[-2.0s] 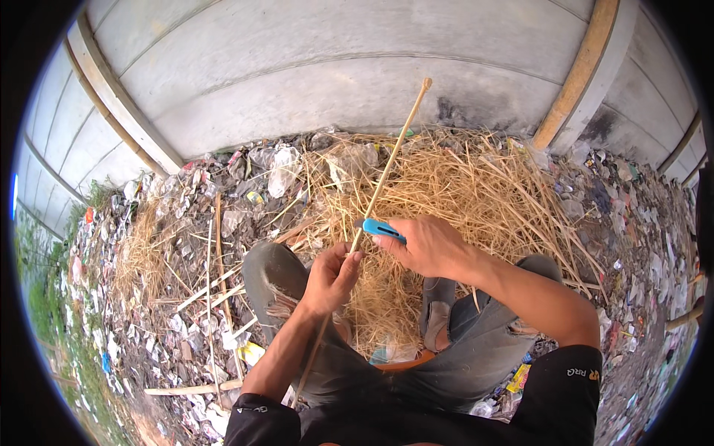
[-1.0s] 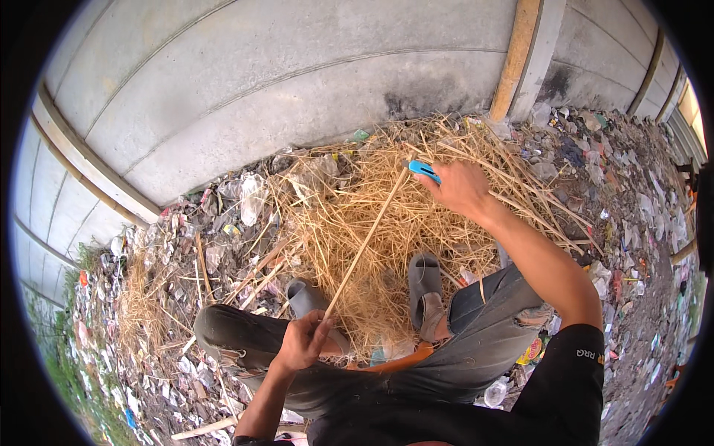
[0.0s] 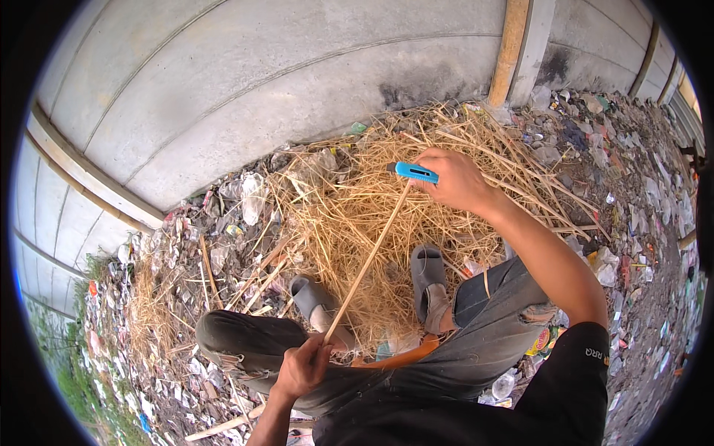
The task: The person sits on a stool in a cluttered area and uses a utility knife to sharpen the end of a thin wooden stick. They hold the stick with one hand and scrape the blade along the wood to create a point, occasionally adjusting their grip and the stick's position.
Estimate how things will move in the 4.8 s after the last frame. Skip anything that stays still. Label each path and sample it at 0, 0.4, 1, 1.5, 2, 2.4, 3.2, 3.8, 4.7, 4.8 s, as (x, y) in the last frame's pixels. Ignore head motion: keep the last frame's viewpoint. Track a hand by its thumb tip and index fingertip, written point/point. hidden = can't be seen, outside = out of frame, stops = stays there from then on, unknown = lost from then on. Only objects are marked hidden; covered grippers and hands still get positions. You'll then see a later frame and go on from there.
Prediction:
thin wooden stick: (353, 290) (357, 289) (354, 293) (355, 296) (347, 270) (369, 245) (380, 269) (377, 254) (368, 246) (368, 248)
blue utility knife: (416, 173) (436, 157) (427, 182) (460, 155) (433, 170) (385, 234) (458, 153) (413, 199) (397, 207) (406, 191)
left hand: (328, 348)/(330, 340) (321, 351)/(320, 339) (315, 349)/(315, 338) (315, 351)/(314, 338) (333, 318)/(341, 317) (363, 288)/(370, 287) (358, 327)/(362, 315) (358, 301)/(380, 298) (353, 298)/(365, 283) (350, 303)/(363, 290)
right hand: (415, 183)/(420, 174) (423, 178)/(429, 179) (425, 198)/(436, 194) (440, 161)/(441, 167) (407, 183)/(424, 201) (366, 263)/(378, 266) (433, 141)/(429, 153) (381, 224)/(393, 235) (386, 221)/(417, 233) (388, 214)/(419, 228)

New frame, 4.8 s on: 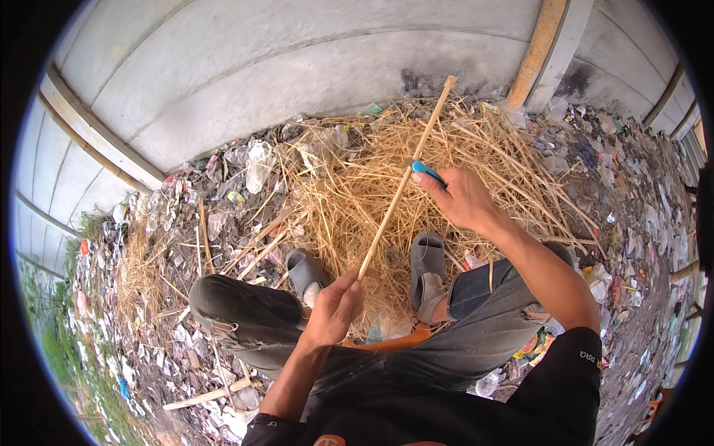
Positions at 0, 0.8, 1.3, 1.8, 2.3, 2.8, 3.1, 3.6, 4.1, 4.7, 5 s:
thin wooden stick: (382, 226) (384, 230) (402, 222) (391, 212) (371, 211) (368, 225) (370, 236) (366, 266) (377, 266) (381, 268) (419, 289)
blue utility knife: (428, 174) (427, 175) (435, 182) (402, 227) (381, 238) (379, 250) (379, 261) (399, 217) (425, 165) (423, 186) (545, 161)
left hand: (358, 280)/(371, 268) (343, 299)/(359, 305) (376, 278)/(377, 274) (367, 262)/(382, 269) (355, 256)/(364, 268) (352, 267)/(356, 277) (357, 274)/(359, 284) (348, 311)/(350, 319) (355, 310)/(354, 308) (357, 313)/(364, 322) (355, 346)/(359, 344)
right hand: (409, 194)/(434, 213) (404, 186)/(401, 190) (410, 196)/(413, 212) (389, 234)/(410, 241) (377, 237)/(408, 243) (371, 259)/(400, 259) (375, 264)/(406, 267) (392, 223)/(425, 239) (414, 178)/(441, 203) (399, 201)/(409, 203) (524, 150)/(518, 158)

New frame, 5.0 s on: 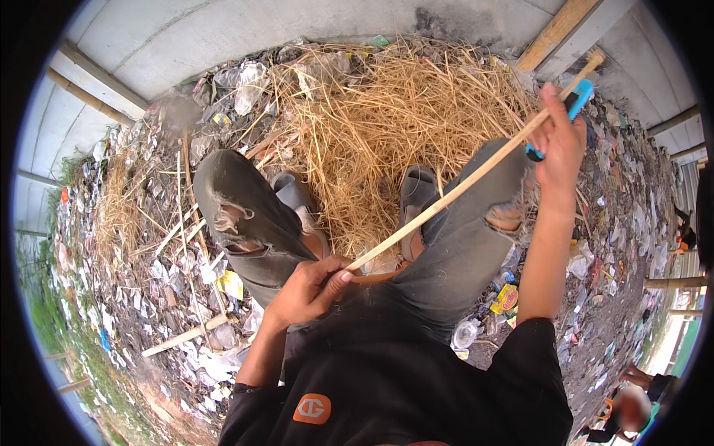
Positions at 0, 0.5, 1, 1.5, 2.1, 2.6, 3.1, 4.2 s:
thin wooden stick: (430, 212) (402, 228) (411, 226) (408, 226) (426, 215) (434, 209) (440, 205) (444, 213)
blue utility knife: (569, 109) (503, 177) (498, 193) (464, 186) (438, 193) (415, 206) (409, 216) (393, 256)
left hand: (348, 274)/(351, 273) (311, 279)/(308, 270) (302, 285)/(300, 284) (309, 283)/(308, 279) (359, 259)/(351, 257) (384, 240)/(373, 242) (388, 235)/(377, 237) (377, 246)/(375, 240)
right hand: (551, 93)/(542, 99) (504, 176)/(489, 174) (502, 196)/(488, 204) (459, 197)/(455, 209) (445, 199)/(438, 206) (424, 212)/(421, 224) (417, 217)/(422, 244) (385, 276)/(395, 268)

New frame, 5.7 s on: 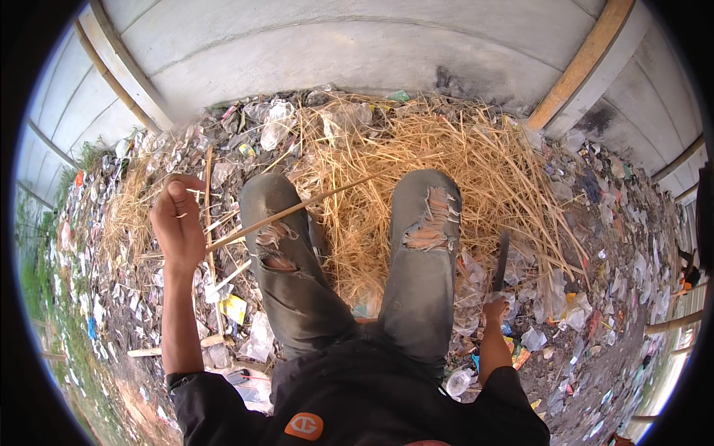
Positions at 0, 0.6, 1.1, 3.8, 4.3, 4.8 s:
thin wooden stick: (296, 207) (296, 207) (225, 117) (289, 58) (289, 57) (286, 41)
long dark machete: (501, 264) (502, 268) (500, 290) (354, 148) (348, 144) (353, 149)
left hand: (172, 182)/(196, 190) (352, 265)/(338, 243) (195, 121)/(236, 119) outside/(268, 22) (243, 3)/(263, 20) (211, 22)/(236, 22)
right hand: (488, 306)/(501, 298) (487, 302)/(497, 302) (490, 304)/(497, 303) (352, 160)/(358, 166) stops

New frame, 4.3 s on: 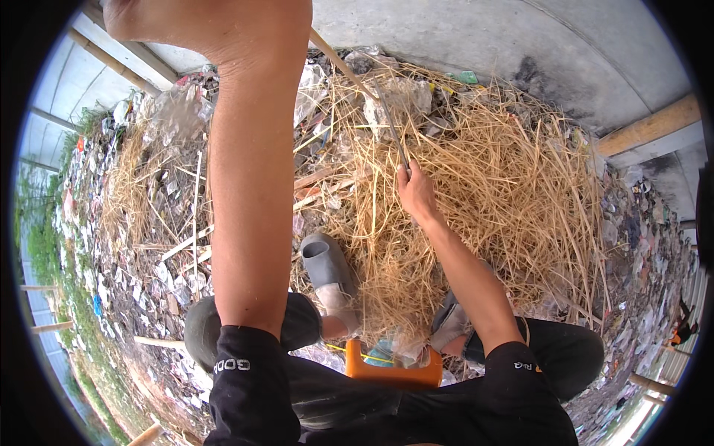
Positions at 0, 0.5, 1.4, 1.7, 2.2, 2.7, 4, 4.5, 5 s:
thin wooden stick: (324, 47) (291, 16) (270, 54) (273, 68) (266, 31) (250, 41) (255, 52) stops
long dark machete: (395, 136) (401, 143) (403, 139) (424, 104) (419, 96) (400, 153) (392, 137) (411, 114) (404, 156)
right hand: (399, 170)/(404, 174) (403, 171)/(408, 172) (407, 178)/(408, 186) (402, 173)/(401, 176) (421, 163)/(420, 168) (407, 178)/(408, 188) (400, 174)/(399, 184) (403, 177)/(403, 184) (399, 183)/(403, 191)

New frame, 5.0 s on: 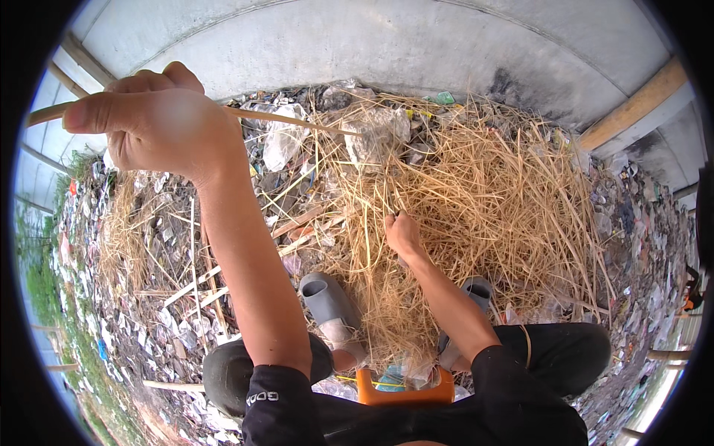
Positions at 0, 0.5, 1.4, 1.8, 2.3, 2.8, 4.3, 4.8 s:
thin wooden stick: (236, 113) (226, 87) (239, 91) (232, 98) (217, 114) (90, 217) (140, 379) (151, 405)
long dark machete: (389, 187) (383, 110) (398, 113) (385, 138) (383, 163) (510, 210) hidden hidden
left hand: (63, 146)/(151, 115) (73, 70)/(129, 102) (62, 110)/(130, 106) (58, 129)/(124, 118) (52, 167)/(127, 144) (97, 216)/(146, 204) (121, 428)/(123, 414) unknown
right hand: (388, 214)/(393, 221) (408, 185)/(395, 202) (406, 190)/(396, 207) (393, 195)/(386, 210) (393, 200)/(394, 221) (555, 215)/(563, 216) unknown

